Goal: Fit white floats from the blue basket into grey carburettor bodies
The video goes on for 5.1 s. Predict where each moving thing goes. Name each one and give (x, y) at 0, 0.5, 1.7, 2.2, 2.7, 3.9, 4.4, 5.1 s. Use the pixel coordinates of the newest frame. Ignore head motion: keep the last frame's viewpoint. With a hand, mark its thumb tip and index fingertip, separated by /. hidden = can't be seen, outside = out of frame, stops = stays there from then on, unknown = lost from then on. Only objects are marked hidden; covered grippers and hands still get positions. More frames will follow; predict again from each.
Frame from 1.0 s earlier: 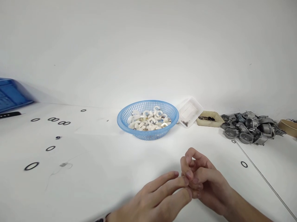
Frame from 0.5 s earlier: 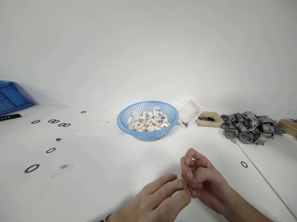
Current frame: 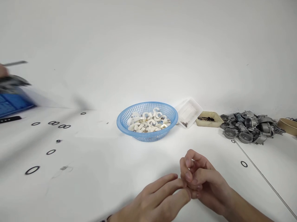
grey carburettor body: (13, 83) (13, 83) (13, 83) (102, 137) (104, 141) (179, 163) stops
left hand: outside/(189, 198) (181, 219)/(190, 204) (164, 208)/(170, 186) (107, 140)/(102, 131) (107, 146)/(106, 136) (181, 168)/(180, 145) (153, 117)/(153, 113) (155, 113)/(155, 110)
right hand: (192, 187)/(190, 169) (192, 187)/(191, 169) (189, 158)/(188, 159) (196, 148)/(191, 154) (196, 150)/(190, 156) (188, 153)/(193, 159) (192, 141)/(195, 147) (191, 141)/(194, 147)

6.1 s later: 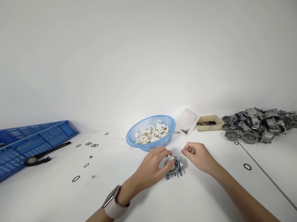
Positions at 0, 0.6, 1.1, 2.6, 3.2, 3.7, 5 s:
left hand: (172, 160)/(172, 160) (176, 168)/(173, 162) (173, 165)/(173, 156) (172, 170)/(172, 153) (174, 168)/(174, 160) stops
right hand: (183, 151)/(185, 157) (180, 164)/(184, 167) (175, 160)/(176, 164) (176, 153)/(178, 152) (175, 155)/(178, 154) (176, 154)/(177, 155) (177, 164)/(175, 160)

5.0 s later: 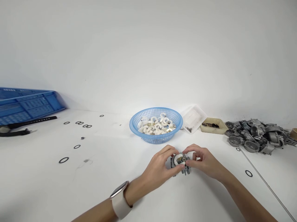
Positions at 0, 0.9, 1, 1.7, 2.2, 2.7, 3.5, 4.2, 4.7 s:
grey carburettor body: (180, 163) (181, 164) (181, 164) (280, 169) (275, 170) (275, 170) hidden hidden hidden
white plastic float: (179, 160) (180, 161) (179, 161) (283, 166) hidden hidden hidden hidden hidden
left hand: (184, 164)/(181, 159) (174, 147)/(176, 148) (175, 148)/(176, 150) (184, 177)/(188, 170) (184, 176)/(186, 174) (178, 159)/(181, 164) (185, 182)/(177, 182) (183, 179)/(175, 181) (184, 180)/(174, 179)
right hand: (186, 162)/(183, 157) (180, 175)/(177, 150) (179, 177)/(176, 151) (273, 164)/(275, 157) (266, 152)/(265, 146) (187, 154)/(185, 152) (195, 176)/(185, 162) (193, 177)/(182, 166) (193, 176)/(182, 165)

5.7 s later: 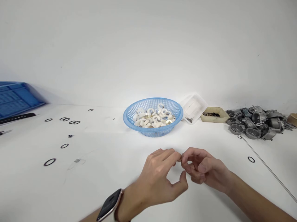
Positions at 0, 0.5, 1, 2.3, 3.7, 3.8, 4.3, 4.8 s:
left hand: (180, 169)/(181, 169) (182, 169)/(181, 170) (182, 169)/(181, 170) (180, 167)/(179, 163) (179, 169)/(182, 162) (179, 169)/(181, 162) (178, 168)/(172, 159) (178, 166)/(166, 158)
right hand: (200, 174)/(186, 164) (200, 175)/(186, 165) (200, 174)/(185, 164) (208, 171)/(189, 160) (207, 174)/(188, 163) (206, 174)/(188, 163) (206, 172)/(186, 162) (204, 164)/(186, 158)

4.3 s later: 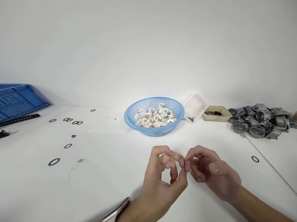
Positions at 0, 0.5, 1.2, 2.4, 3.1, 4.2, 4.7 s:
left hand: (179, 169)/(173, 160) (180, 167)/(167, 158) (182, 171)/(178, 164) (182, 168)/(180, 165) (181, 167)/(178, 162) (178, 167)/(169, 159) (182, 168)/(178, 161)
right hand: (209, 173)/(188, 163) (207, 165)/(188, 159) (206, 153)/(188, 157) (207, 158)/(189, 159) (207, 161)/(188, 160) (206, 158)/(187, 161) (208, 144)/(195, 151)

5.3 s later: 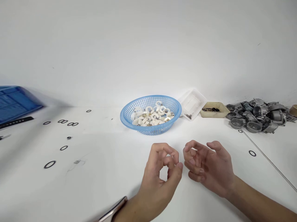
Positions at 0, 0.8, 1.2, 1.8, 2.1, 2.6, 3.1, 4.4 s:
left hand: (176, 161)/(173, 157) (183, 168)/(182, 162) (183, 169)/(183, 161) (183, 169)/(183, 162) (185, 170)/(183, 162) (184, 168)/(182, 163) (186, 171)/(183, 164) (181, 169)/(183, 164)

